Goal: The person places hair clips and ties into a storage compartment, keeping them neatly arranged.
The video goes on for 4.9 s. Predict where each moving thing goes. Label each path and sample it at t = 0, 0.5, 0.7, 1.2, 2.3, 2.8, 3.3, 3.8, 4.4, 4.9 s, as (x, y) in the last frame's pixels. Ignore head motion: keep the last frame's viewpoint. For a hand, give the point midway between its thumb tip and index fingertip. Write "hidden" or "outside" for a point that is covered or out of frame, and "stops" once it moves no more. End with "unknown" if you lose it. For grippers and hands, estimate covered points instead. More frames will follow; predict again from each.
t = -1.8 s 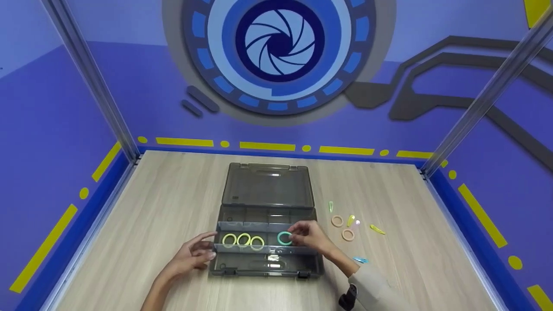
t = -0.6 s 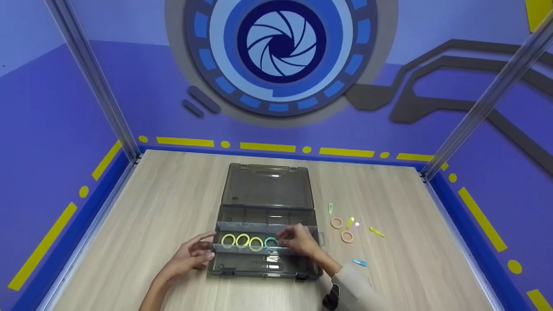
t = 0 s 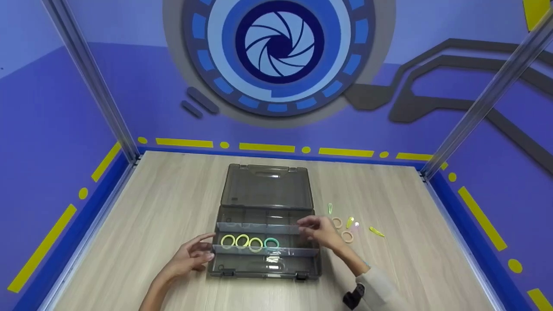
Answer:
peach hair tie: (347, 237) (347, 237) (347, 237) (347, 236) (348, 242) (346, 237) (340, 232) (327, 230) (308, 233) (296, 235)
right hand: (303, 229) (343, 223) (353, 229) (354, 237) (352, 242) (352, 237) (346, 231) (333, 228) (314, 233) (302, 235)

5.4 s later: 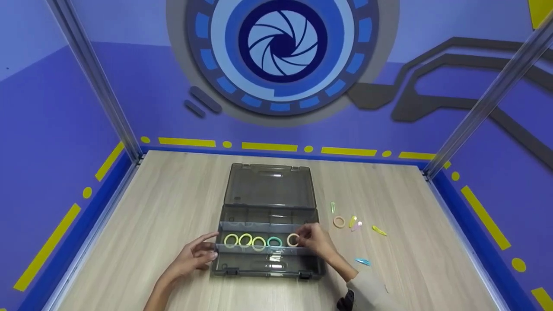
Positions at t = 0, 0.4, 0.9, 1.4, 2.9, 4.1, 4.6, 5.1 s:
peach hair tie: (339, 222) (339, 222) (339, 222) (339, 222) (339, 222) (337, 233) (334, 229) (326, 228)
right hand: (300, 240) (301, 242) (300, 242) (307, 238) (346, 221) (341, 232) (341, 228) (331, 227)

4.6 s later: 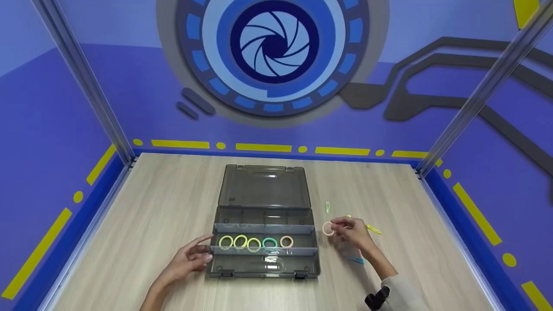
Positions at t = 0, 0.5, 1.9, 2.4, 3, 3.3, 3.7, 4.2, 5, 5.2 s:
peach hair tie: (328, 228) (320, 228) (301, 241) stops
blue hair clip: (357, 260) (357, 260) (357, 260) (357, 260) (357, 260) (357, 259) (355, 260) (345, 254) (310, 218) (303, 216)
right hand: (335, 227) (326, 227) (306, 239) (318, 235) (355, 252) (358, 262) (356, 262) (348, 256) (315, 221) (307, 218)

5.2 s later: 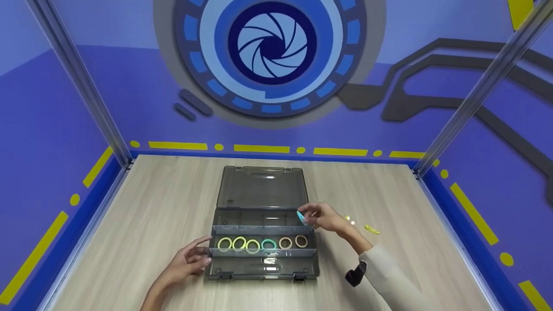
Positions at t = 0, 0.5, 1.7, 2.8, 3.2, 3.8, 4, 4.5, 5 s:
blue hair clip: (302, 217) (277, 212) (231, 219) (230, 226) stops
right hand: (306, 219) (282, 214) (237, 222) (237, 226) (243, 223) (270, 208) (284, 203) (327, 194) (361, 208)

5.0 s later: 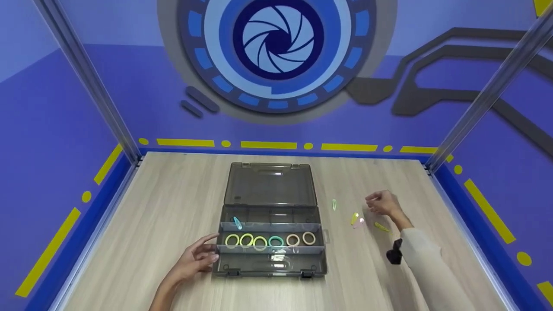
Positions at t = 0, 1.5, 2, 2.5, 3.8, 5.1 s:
yellow hair clip: (382, 227) (378, 227) (379, 224) (380, 225) (362, 223) (318, 215)
right hand: (370, 205) (381, 229) (381, 229) (380, 230) (365, 226) (322, 219)

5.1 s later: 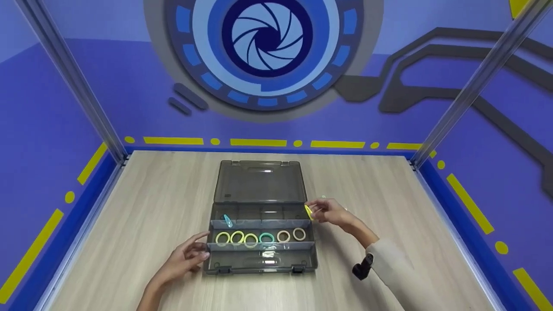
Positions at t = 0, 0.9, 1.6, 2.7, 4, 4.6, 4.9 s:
yellow hair clip: (308, 211) (273, 203) (250, 206) (244, 219) stops
right hand: (313, 214) (277, 204) (255, 208) (250, 220) (279, 203) (316, 193) (325, 197)

